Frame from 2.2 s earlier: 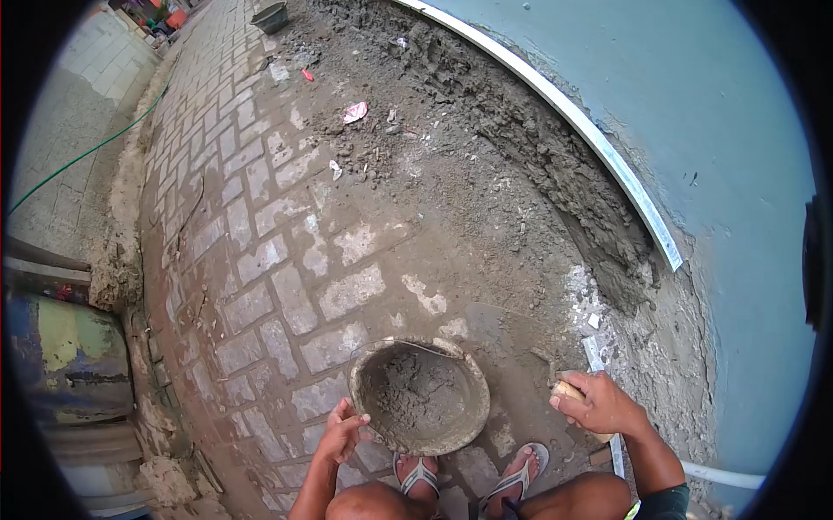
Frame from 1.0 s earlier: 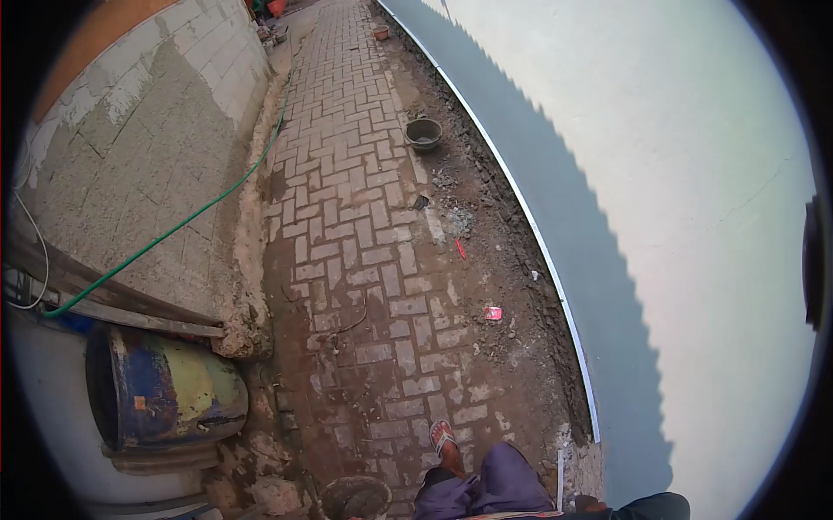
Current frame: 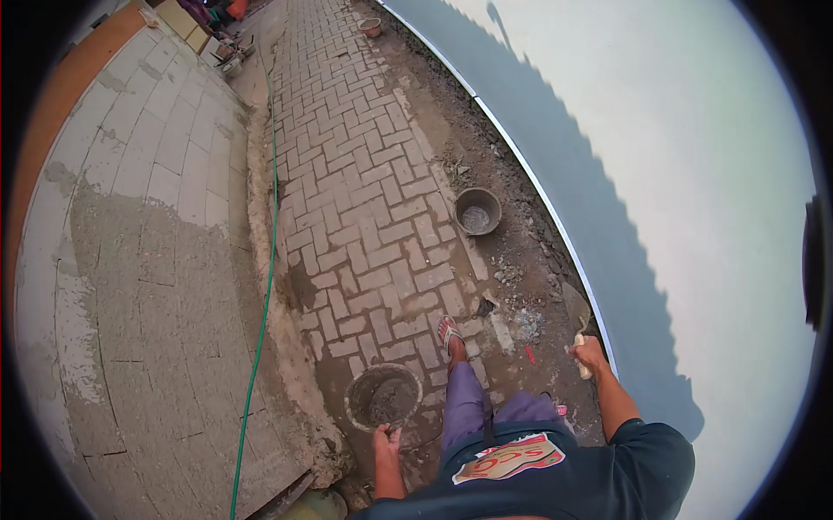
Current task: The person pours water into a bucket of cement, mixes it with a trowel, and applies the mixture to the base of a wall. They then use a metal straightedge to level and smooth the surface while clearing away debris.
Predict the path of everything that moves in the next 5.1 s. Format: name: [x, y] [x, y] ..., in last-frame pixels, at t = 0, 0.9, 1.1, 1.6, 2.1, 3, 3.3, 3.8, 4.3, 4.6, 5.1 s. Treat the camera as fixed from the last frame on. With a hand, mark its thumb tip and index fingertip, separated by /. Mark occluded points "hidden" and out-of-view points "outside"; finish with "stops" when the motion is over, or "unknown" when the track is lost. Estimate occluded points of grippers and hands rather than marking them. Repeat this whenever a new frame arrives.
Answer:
cement-crusted mortar bucket: [383, 398] [375, 208] [398, 192] [451, 186] hidden hidden hidden hidden hidden hidden hidden
wooden-handled trowel: [579, 330] [497, 247] [502, 232] [505, 195] [427, 79] [376, 27] [376, 30] [386, 39] [384, 37] [370, 32] [364, 36]
teal bucket with gray interior: [478, 212] [479, 216] [479, 202] [461, 174] [394, 76] [355, 30] [358, 33] [370, 38] stops
orange plastic bucket: [371, 27] [371, 27] [371, 27] [371, 27] [371, 27] [371, 27] [371, 27] [370, 29] [355, 19] stops
left hand: [380, 418]/[380, 417] [359, 227]/[353, 227] [383, 210]/[378, 210] [437, 193]/[431, 195] [330, 109]/[326, 111] [343, 38]/[343, 42] [350, 28]/[348, 33] [366, 34]/[365, 39] [346, 25]/[346, 25] stops
right hand: [566, 344]/[572, 344] [485, 239]/[488, 244] [485, 227]/[489, 231] [481, 203]/[491, 205] [409, 89]/[418, 87] [364, 32]/[369, 31] [366, 34]/[371, 34] [377, 40]/[385, 41] [373, 39]/[379, 39] [358, 35]/[363, 36] [352, 37]/[355, 39]

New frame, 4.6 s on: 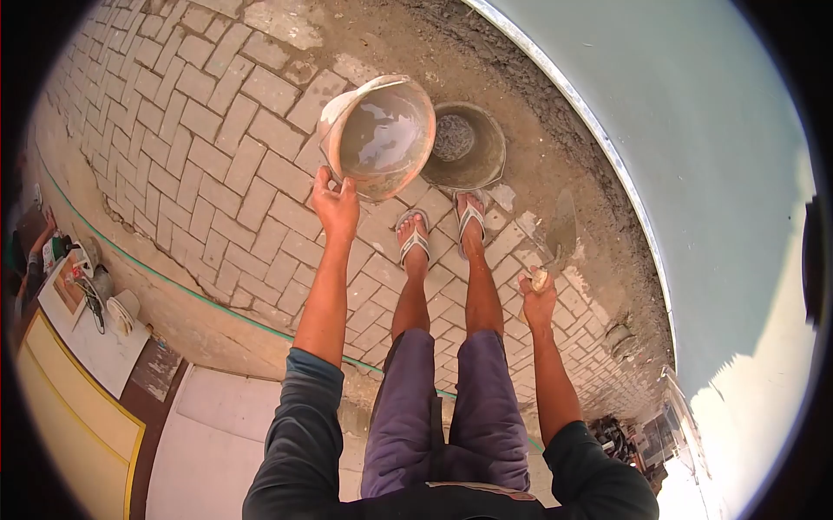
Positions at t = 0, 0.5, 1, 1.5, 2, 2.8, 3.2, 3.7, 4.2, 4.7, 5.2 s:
wooden-handled trowel: [552, 252] [551, 284] [543, 292] [543, 301] [526, 294] [538, 419] [527, 443] [551, 441] [568, 427] [561, 432] [581, 417]
teal bucket with gray interior: [463, 147] [463, 147] [463, 147] [463, 147] [463, 147] [610, 300] [629, 361] [632, 373] [640, 371] [641, 365] [639, 360]
orange plastic bucket: [379, 136] [408, 134] [410, 136] [381, 96] [376, 74] stops
left hand: [351, 174]/[342, 170] [370, 159]/[363, 159] [378, 160]/[368, 144] [351, 130]/[342, 126] [404, 144]/[387, 141] [580, 311]/[581, 299] [615, 366]/[621, 355] [624, 373]/[630, 365] [633, 369]/[639, 366] [625, 367]/[630, 367] [626, 360]/[629, 357]
right hand: [521, 274]/[533, 267] [520, 302]/[529, 299] [513, 307]/[520, 304] [514, 317]/[519, 314] [500, 313]/[503, 313] [525, 423]/[524, 424] [521, 445]/[517, 448] [550, 439]/[547, 442] [566, 427]/[563, 429] [561, 430]/[559, 431] [579, 419]/[576, 421]

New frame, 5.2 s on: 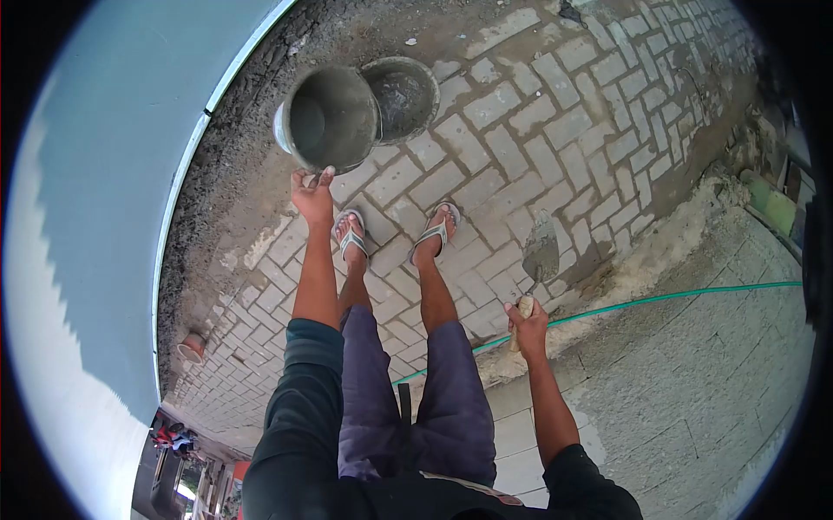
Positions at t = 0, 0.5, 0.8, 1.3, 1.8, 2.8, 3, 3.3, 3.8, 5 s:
cement-crusted mortar bucket: [402, 99] [402, 99] [402, 99] [401, 96] [442, 139] [787, 143] hidden hidden hidden hidden
wooden-handled trowel: [535, 276] [436, 121] [390, 89] [407, 99] [495, 166] [790, 152] hidden hidden hidden hidden
teal bucket with gray interior: [327, 120] [271, 200] [271, 202] [271, 202] [271, 202] hidden hidden hidden hidden hidden
left hand: [328, 167]/[314, 166] [291, 230]/[295, 229] [351, 201]/[344, 192] [376, 123]/[369, 113] [392, 170]/[386, 153] unknown
right hand: [508, 302]/[517, 303] [453, 156]/[459, 143] [386, 106]/[390, 99] [412, 114]/[417, 112] [491, 167]/[504, 184] [792, 176]/[785, 173] unknown

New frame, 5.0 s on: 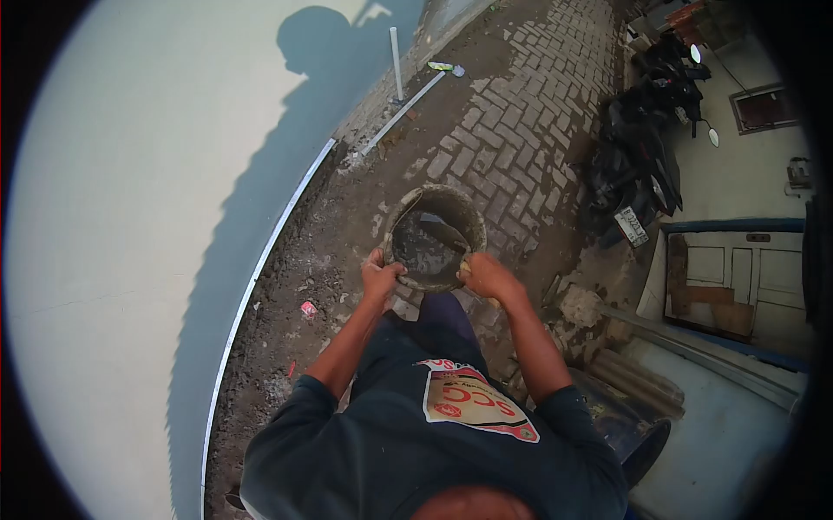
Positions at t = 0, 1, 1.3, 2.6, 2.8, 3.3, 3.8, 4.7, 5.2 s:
cement-crusted mortar bucket: [435, 237] [454, 80] [444, 81] [420, 166] [421, 167] [415, 182] [417, 168] stops
wooden-handled trowel: [454, 244] [465, 72] [463, 72] [432, 153] [432, 154] [428, 174] [425, 161] stops
white PVC pipe with gray elbow: [396, 64] [396, 64] [396, 64] [400, 63] [403, 65] [440, 38] [456, 20] [454, 30] [454, 30]
short metal straightedge: [402, 112] [402, 112] [402, 112] [402, 112] [402, 112] [402, 112] [402, 112] [405, 109] [410, 76]
left hand: [403, 265]/[394, 255] [452, 105]/[442, 99] [457, 105]/[446, 103] [433, 178]/[425, 181] [433, 179]/[426, 182] [432, 195]/[423, 198] [430, 180]/[423, 184] stops
right hand: [460, 271]/[467, 267] [480, 82]/[485, 80] [468, 74]/[473, 76] [398, 65]/[394, 62] [403, 63]/[399, 61] [439, 27]/[439, 25] [448, 10]/[457, 12] [408, 114]/[403, 110] [423, 75]/[420, 70]

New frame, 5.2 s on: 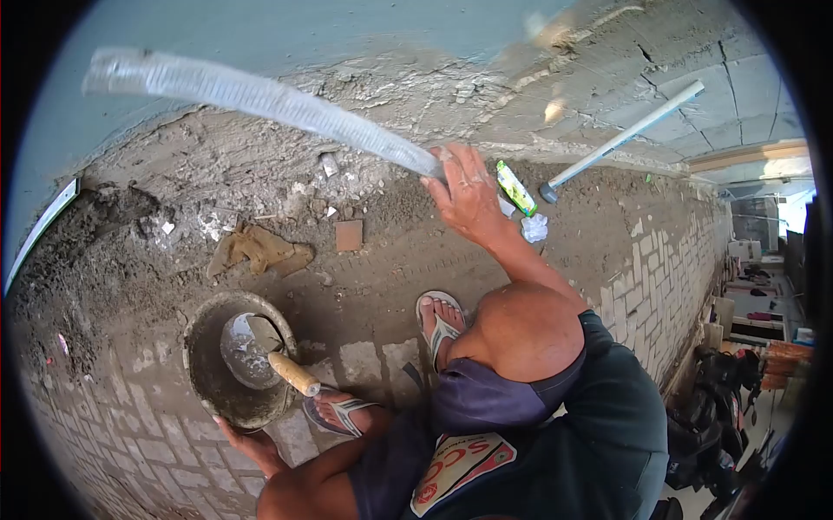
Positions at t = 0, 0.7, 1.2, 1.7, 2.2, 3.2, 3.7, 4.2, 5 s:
cement-crusted mortar bucket: [241, 359] [243, 358] [245, 356] [242, 358] [233, 368] [231, 352] [235, 342] [235, 344] [242, 346]
wooden-handled trowel: [279, 357] [282, 355] [286, 352] [282, 352] [269, 363] [265, 319] [270, 338] [265, 313] [286, 297]
short metal straightedge: [384, 143] [609, 141] stops
brown rag: [259, 250] [259, 250] [259, 250] [269, 240] [174, 282] [76, 340] stops
left hand: [214, 418]/[217, 397] [208, 415]/[213, 393] [211, 413]/[211, 391] [217, 417]/[215, 399] [215, 415]/[218, 412] [187, 387]/[189, 360] [180, 356]/[187, 334] [184, 378]/[189, 351] [194, 400]/[200, 377]
right hand: [433, 175]/[437, 150] [613, 114]/[647, 124] [353, 250]/[345, 232] [293, 257]/[294, 250] [290, 253]/[292, 239] [299, 320]/[286, 300] [292, 348]/[288, 327] [297, 317]/[293, 312] [314, 326]/[307, 305]

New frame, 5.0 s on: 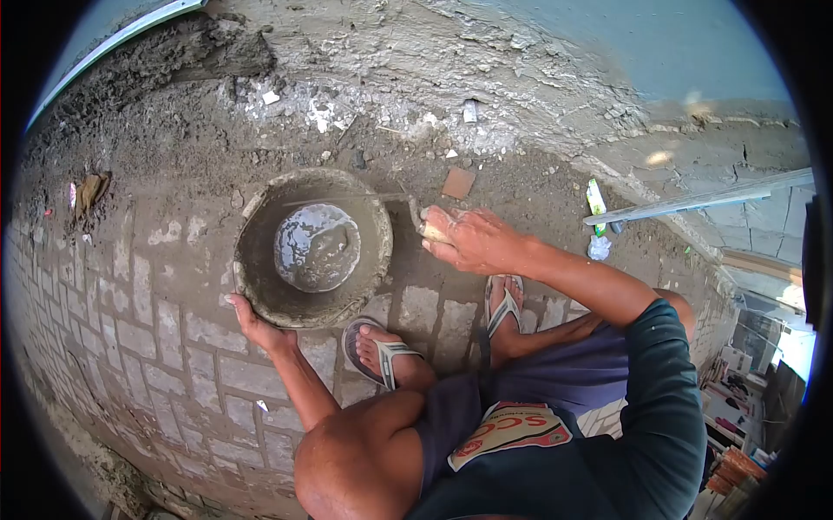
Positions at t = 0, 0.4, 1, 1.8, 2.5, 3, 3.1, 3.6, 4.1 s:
cement-crusted mortar bucket: [314, 248] [312, 249] [251, 267] stops
wooden-handled trowel: [414, 211] [481, 223] [564, 215] [562, 220] [518, 243] [508, 211] [489, 215] [444, 201] [511, 196]
small reddish-brown tile piece: [458, 182] [458, 182] [458, 182] [458, 182] [458, 182] [458, 182] [458, 182] [432, 178] [403, 194]
left hand: [229, 291]/[245, 268] [230, 296]/[246, 268] [190, 323]/[203, 300] stops
right hand: [434, 250]/[432, 226] [462, 233]/[472, 235] [549, 212]/[550, 221] [544, 224]/[548, 232] [502, 254]/[512, 255] [485, 219]/[493, 224] [468, 226]/[482, 224] [425, 217]/[438, 217] [502, 206]/[504, 211]

